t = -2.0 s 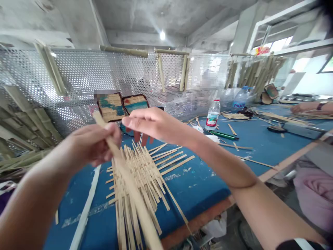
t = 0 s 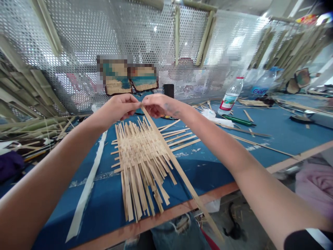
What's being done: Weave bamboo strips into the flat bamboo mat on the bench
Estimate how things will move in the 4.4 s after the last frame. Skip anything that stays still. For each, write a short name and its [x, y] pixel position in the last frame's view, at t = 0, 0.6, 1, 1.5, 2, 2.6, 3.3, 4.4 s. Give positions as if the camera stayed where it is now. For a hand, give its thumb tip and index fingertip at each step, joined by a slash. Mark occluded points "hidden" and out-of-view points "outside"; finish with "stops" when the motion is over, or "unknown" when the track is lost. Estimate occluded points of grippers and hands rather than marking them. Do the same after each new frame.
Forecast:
long bamboo strip: [172, 157] [170, 153] [165, 147] [169, 156] [172, 159] [172, 157] [168, 162] [158, 158]
left hand: [141, 106]/[138, 108] [142, 102]/[138, 105] [141, 102]/[139, 110] [146, 113]/[142, 115] [145, 112]/[141, 114] [145, 105]/[142, 109] [144, 109]/[142, 112] [148, 109]/[142, 115]
right hand: [140, 104]/[146, 108] [143, 110]/[148, 109] [140, 102]/[144, 104] [142, 99]/[144, 99] [142, 105]/[146, 107] [142, 98]/[147, 101] [144, 108]/[149, 109] [145, 104]/[148, 106]

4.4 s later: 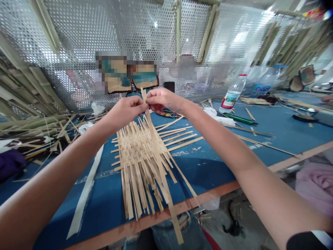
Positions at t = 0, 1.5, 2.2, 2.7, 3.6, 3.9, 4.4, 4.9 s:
long bamboo strip: [158, 156] [154, 119] [152, 108] [146, 93] [138, 80] [136, 70] [118, 54] [112, 70]
left hand: [148, 107]/[142, 113] [145, 100]/[142, 105] [152, 107]/[145, 113] [149, 97]/[143, 105] [149, 102]/[141, 107] [147, 94]/[141, 100] unknown
right hand: [145, 102]/[148, 104] [145, 104]/[151, 104] [146, 90]/[151, 92] [147, 96]/[151, 98] [142, 96]/[148, 96] [145, 97]/[152, 99] [157, 94]/[161, 96] [159, 88]/[161, 92]

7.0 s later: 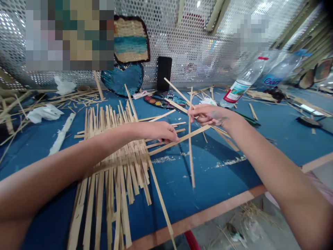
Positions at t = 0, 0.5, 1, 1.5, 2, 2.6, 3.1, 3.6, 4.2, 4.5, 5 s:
long bamboo strip: [190, 138] [182, 142] [184, 141] [178, 143] [178, 143] [178, 142] [174, 141] [173, 140] [167, 145] [165, 148] [163, 151]
thin split bamboo strip: [200, 114] [197, 116] [200, 114] [196, 118] [198, 119] [201, 122] [196, 123] [196, 125] [193, 125] [194, 130] [204, 101]
left hand: [179, 141]/[174, 145] [171, 137]/[166, 136] [169, 133]/[165, 135] [162, 122]/[165, 125] [160, 126]/[160, 128] [159, 122]/[160, 120] [158, 120]/[158, 119] [159, 119]/[156, 123] [165, 125]/[163, 119] [174, 140]/[176, 122] [172, 140]/[168, 129]
right hand: [189, 114]/[192, 119] [187, 121]/[188, 124] [189, 120]/[191, 124] [181, 125]/[184, 125] [183, 125]/[186, 125] [183, 122]/[185, 124] [177, 122]/[180, 126] [174, 122]/[178, 124] [167, 123]/[169, 126] [168, 126]/[169, 127] [196, 105]/[193, 105]

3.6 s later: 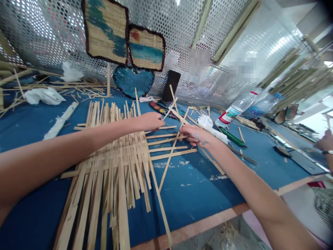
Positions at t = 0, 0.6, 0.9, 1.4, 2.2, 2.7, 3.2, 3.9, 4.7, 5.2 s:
long bamboo strip: [173, 148] [167, 151] [165, 154] [163, 156] [162, 157] [151, 164] [150, 159] [153, 160] [148, 163] [142, 162]
thin split bamboo strip: [193, 138] [190, 137] [191, 142] [203, 117] [205, 138] stops
left hand: [164, 125]/[160, 129] [169, 131]/[167, 126] [175, 148]/[179, 131] [173, 147]/[170, 136] [171, 151]/[166, 139] [157, 151]/[154, 136] [135, 134]/[132, 126] [137, 132]/[142, 133] [136, 131]/[141, 134] [137, 149]/[141, 156]
right hand: [177, 131]/[180, 133] [171, 131]/[171, 133] [171, 134]/[171, 135] [199, 119]/[196, 118] [191, 125]/[188, 125] [161, 142]/[154, 138] [155, 143]/[147, 137] [151, 146]/[147, 148] [151, 150]/[147, 154] [150, 155]/[142, 157]

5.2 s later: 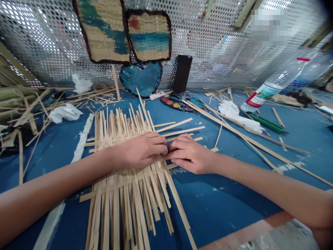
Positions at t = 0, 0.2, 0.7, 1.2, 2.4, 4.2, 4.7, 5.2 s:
woven bamboo mat: [126, 170] [126, 170] [126, 170] [126, 170] [126, 170] [138, 121] [137, 105] [144, 115]
long bamboo strip: [165, 167] [164, 167] [163, 166] [163, 165] [162, 165] [184, 132] [174, 115] [176, 126]
left hand: [159, 154]/[164, 160] [159, 154]/[162, 160] [155, 136]/[157, 138] [158, 138]/[159, 132] [110, 115]/[97, 116] [106, 86]/[103, 93] [101, 75]/[101, 77] [122, 106]/[121, 104]
right hand: [173, 159]/[165, 162] [172, 160]/[163, 161] [175, 169]/[167, 169] [173, 168]/[165, 166] [195, 138]/[184, 136] [188, 69]/[191, 42] [177, 93]/[175, 95] unknown

